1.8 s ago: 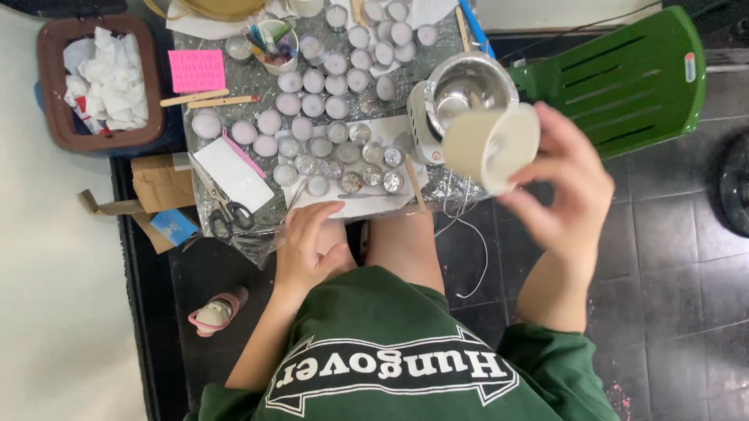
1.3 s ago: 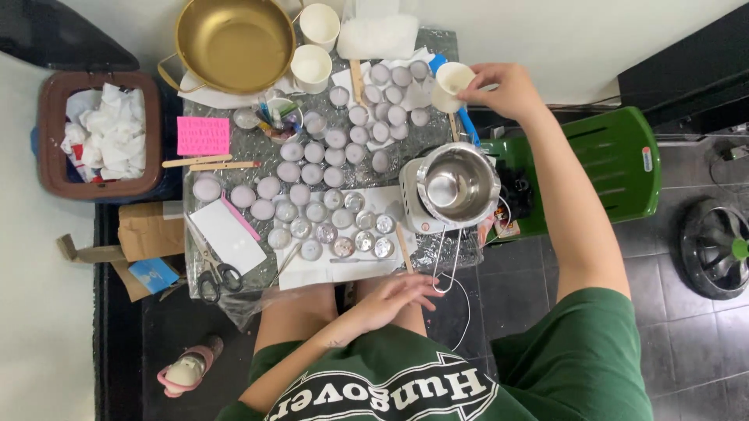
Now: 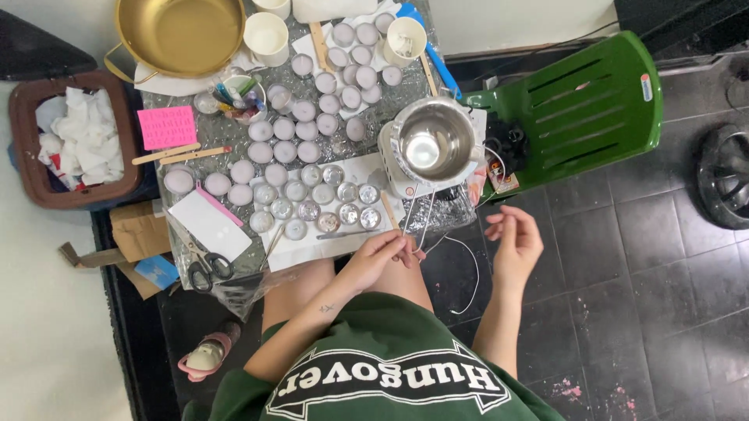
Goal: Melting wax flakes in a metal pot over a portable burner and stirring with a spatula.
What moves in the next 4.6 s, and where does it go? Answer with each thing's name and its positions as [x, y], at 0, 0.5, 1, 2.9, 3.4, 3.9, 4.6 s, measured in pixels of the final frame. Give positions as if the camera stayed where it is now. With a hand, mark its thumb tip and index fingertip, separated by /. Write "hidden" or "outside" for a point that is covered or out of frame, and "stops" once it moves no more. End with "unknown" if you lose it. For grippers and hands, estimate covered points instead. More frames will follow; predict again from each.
metal melting pot with wire handle: [435, 141] [451, 141] [456, 145] [430, 160] stops
clear zip bag of wax flakes: [334, 8] hidden hidden hidden [218, 165] [293, 340] [308, 324]
left hand: [401, 240]/[407, 253] [396, 227]/[405, 236] [392, 239]/[403, 235] unknown
right hand: [510, 215]/[504, 207] [464, 224]/[461, 216] [484, 206]/[489, 198] unknown

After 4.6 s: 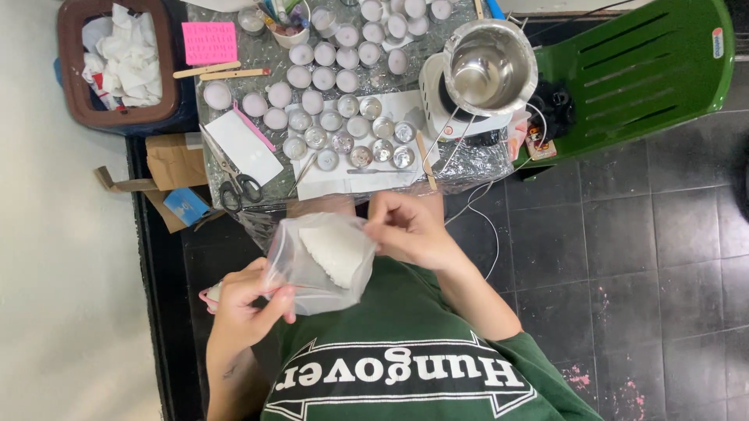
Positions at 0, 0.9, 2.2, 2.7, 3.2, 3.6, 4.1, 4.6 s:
clear zip bag of wax flakes: [324, 263] [415, 85] [447, 12] [452, 17] [459, 15] [459, 15] [464, 19] [464, 20]
left hand: [291, 288]/[290, 296] [319, 95]/[323, 78] unknown
right hand: [366, 235]/[378, 240] [587, 13]/[583, 28] [534, 35]/[519, 44] [532, 40]/[518, 47] [534, 40]/[520, 45] [527, 41]/[513, 42] [529, 43]/[515, 47] [530, 42]/[518, 49]

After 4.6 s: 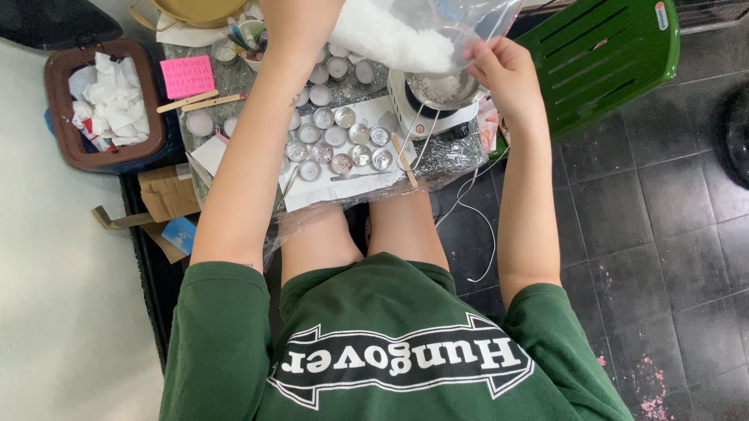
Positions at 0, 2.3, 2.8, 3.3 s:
clear zip bag of wax flakes: [410, 33] [341, 46] [312, 66] [309, 96]
left hand: [256, 108]/[235, 116] [286, 28]/[289, 29] [241, 123]/[296, 85] [281, 164]/[290, 120]

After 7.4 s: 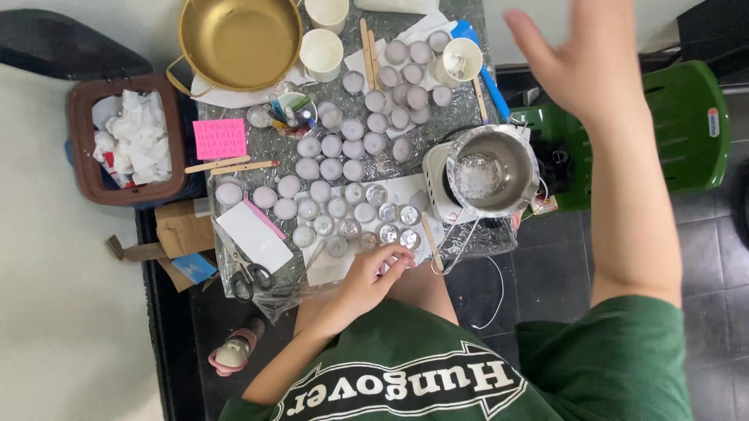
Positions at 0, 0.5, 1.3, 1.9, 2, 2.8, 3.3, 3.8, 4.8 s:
metal melting pot with wire handle: [491, 171] [491, 171] [485, 177] [487, 171] [485, 173] [483, 181] [487, 178] [482, 177] [477, 177]
blue spatula: [487, 77] [487, 77] [480, 77] [540, 56] [574, 63] [516, 213] [546, 206] [529, 188] [515, 212]
left hand: [404, 259]/[409, 253] [421, 279]/[429, 273] [430, 264]/[440, 265] [435, 261]/[446, 262] [439, 258]/[450, 257] [425, 232]/[453, 248] [425, 236]/[457, 239] [418, 228]/[447, 235] [414, 225]/[443, 237]

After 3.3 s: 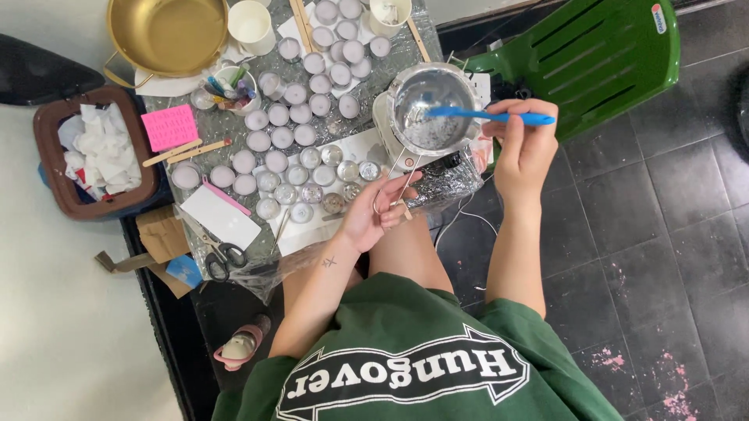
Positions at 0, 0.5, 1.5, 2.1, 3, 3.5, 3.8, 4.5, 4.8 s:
blue spatula: [486, 115] [462, 98] [460, 129] [469, 128] [480, 123] [468, 136] [444, 115] [440, 125] [480, 124]
right hand: [509, 117]/[510, 111] [490, 102]/[489, 97] [500, 121]/[497, 120] [502, 119]/[502, 121] [515, 122]/[514, 122] [499, 122]/[494, 121] [468, 110]/[468, 108] [475, 118]/[477, 115] [507, 102]/[504, 106]

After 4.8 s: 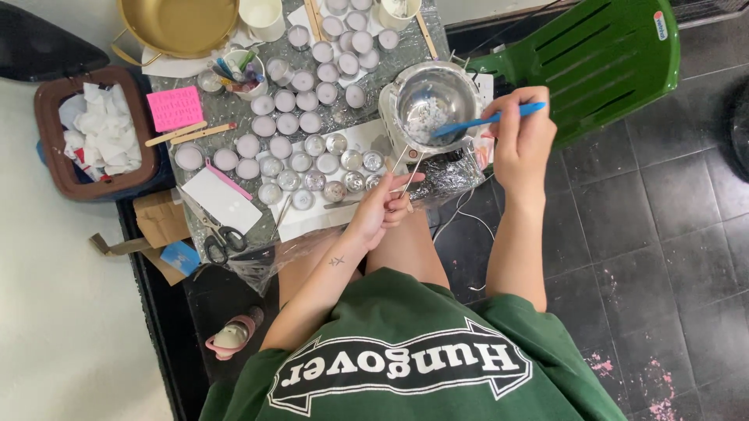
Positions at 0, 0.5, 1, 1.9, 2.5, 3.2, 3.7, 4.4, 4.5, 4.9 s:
metal melting pot with wire handle: [435, 106] [437, 109] [432, 109] [432, 115] stops
blue spatula: [487, 119] [464, 106] [465, 119] [470, 118] [458, 104] [466, 139] [451, 126] [462, 127] [450, 125] [453, 140]
right hand: [514, 99]/[511, 102] [482, 92]/[481, 93] [499, 93]/[495, 102] [492, 97]/[486, 103] [484, 89]/[480, 92] [494, 124]/[493, 123] [468, 124]/[465, 117] [485, 124]/[475, 123] [486, 120]/[476, 119] [478, 129]/[471, 132]

